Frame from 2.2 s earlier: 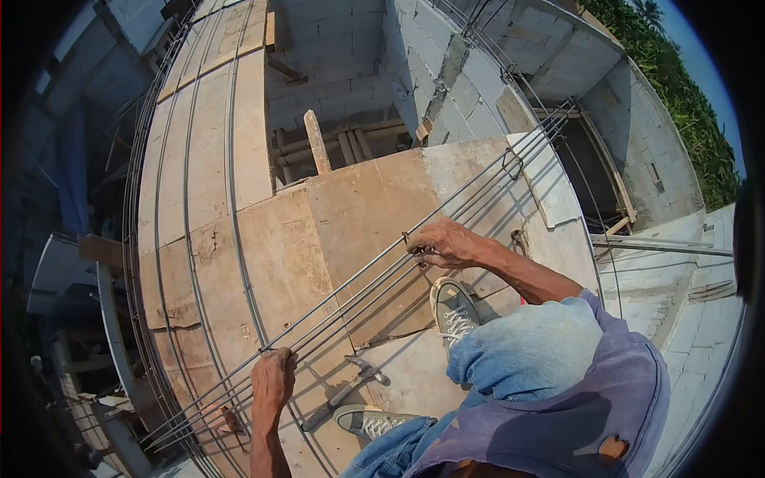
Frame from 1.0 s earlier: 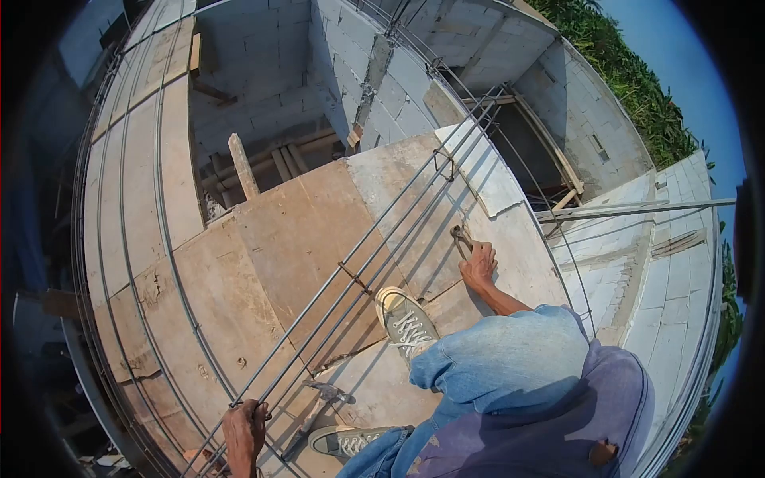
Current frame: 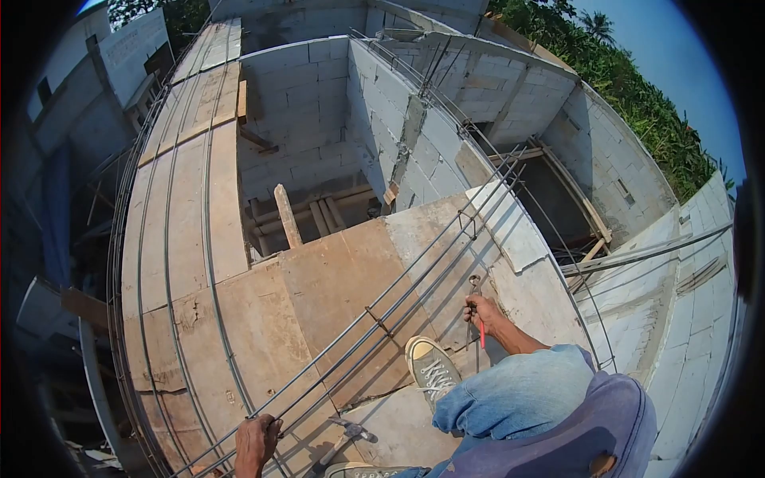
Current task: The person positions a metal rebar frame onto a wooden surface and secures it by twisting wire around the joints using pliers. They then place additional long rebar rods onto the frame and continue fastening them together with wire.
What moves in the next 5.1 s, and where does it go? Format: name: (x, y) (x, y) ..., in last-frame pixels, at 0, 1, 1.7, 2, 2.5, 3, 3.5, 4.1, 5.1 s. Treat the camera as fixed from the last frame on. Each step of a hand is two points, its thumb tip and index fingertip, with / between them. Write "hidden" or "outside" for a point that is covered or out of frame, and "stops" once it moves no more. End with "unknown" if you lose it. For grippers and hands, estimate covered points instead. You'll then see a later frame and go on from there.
steel rebar frame with stirrups: (379, 323) (364, 334) (370, 361) (378, 364) (376, 371) (369, 358) (357, 329) (357, 324) (386, 318)
red-handled pliers: (477, 305) (473, 261) (521, 324) (550, 334) (481, 379) (467, 360) (445, 319) (409, 389) (592, 260)
left hand: (278, 425)/(273, 429) (251, 439)/(245, 440) (227, 428)/(220, 425) (229, 418)/(221, 416) (233, 412)/(226, 410) (233, 392)/(226, 391) (228, 367)/(220, 367) (225, 352)/(222, 351) (381, 331)/(380, 317)
right hand: (469, 296)/(468, 300) (466, 233)/(460, 235) (496, 282)/(490, 279) (508, 295)/(501, 293) (513, 307)/(504, 304) (496, 292)/(487, 292) (470, 259)/(461, 260) (423, 379)/(421, 374) (540, 312)/(533, 300)

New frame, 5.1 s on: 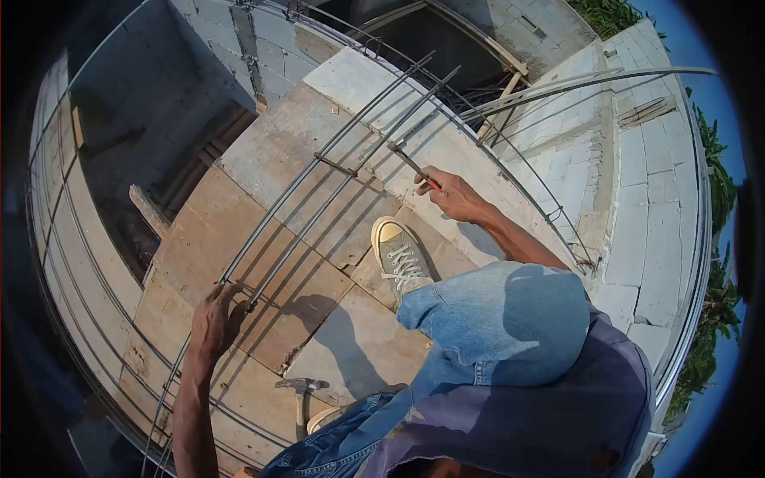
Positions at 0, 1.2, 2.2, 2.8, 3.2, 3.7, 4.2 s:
steel rebar frame with stirrups: (241, 287) (251, 266) (249, 269) (243, 266) stops
red-handled pliers: (414, 166) (459, 109) (481, 90) (428, 45) (417, 48) (395, 60) (423, 40)
left hand: (242, 304)/(237, 289) (323, 211)/(322, 203) (326, 211)/(324, 194) (330, 216)/(295, 176) (325, 217)/(292, 182) stops
right hand: (432, 195)/(419, 182) (459, 110)/(464, 126) (487, 103)/(484, 99) (439, 28)/(429, 27) (412, 29)/(406, 29) (406, 43)/(404, 42) (436, 29)/(438, 30)

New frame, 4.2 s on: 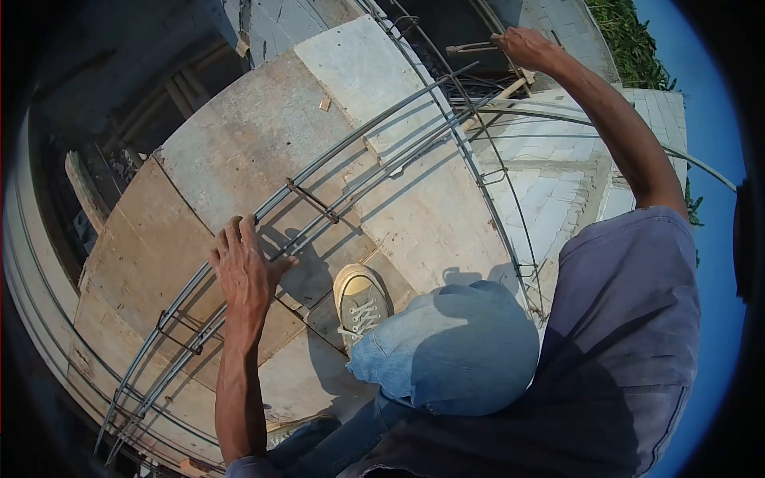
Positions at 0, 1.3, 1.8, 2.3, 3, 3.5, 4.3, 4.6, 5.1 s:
red-handled pliers: (476, 48) (498, 75) (486, 76) (493, 80) (503, 95) (510, 98) (502, 73) (494, 69) (483, 65)
left hand: (290, 267)/(251, 220) (292, 270)/(256, 237) stops
right hand: (500, 44)/(500, 44) (525, 70)/(525, 67) (532, 56)/(538, 56) (551, 77)/(559, 83) (515, 103)/(533, 112) (534, 115)/(529, 105) (513, 64)/(502, 53) (509, 56)/(501, 47) (512, 53)/(509, 46)

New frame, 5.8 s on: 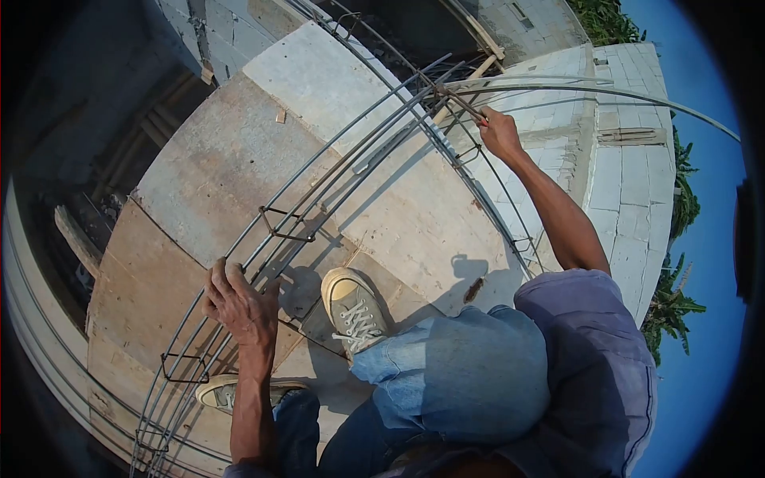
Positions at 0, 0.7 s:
red-handled pliers: (464, 105) (449, 42)
right hand: (481, 117)/(485, 118) (458, 22)/(438, 10)

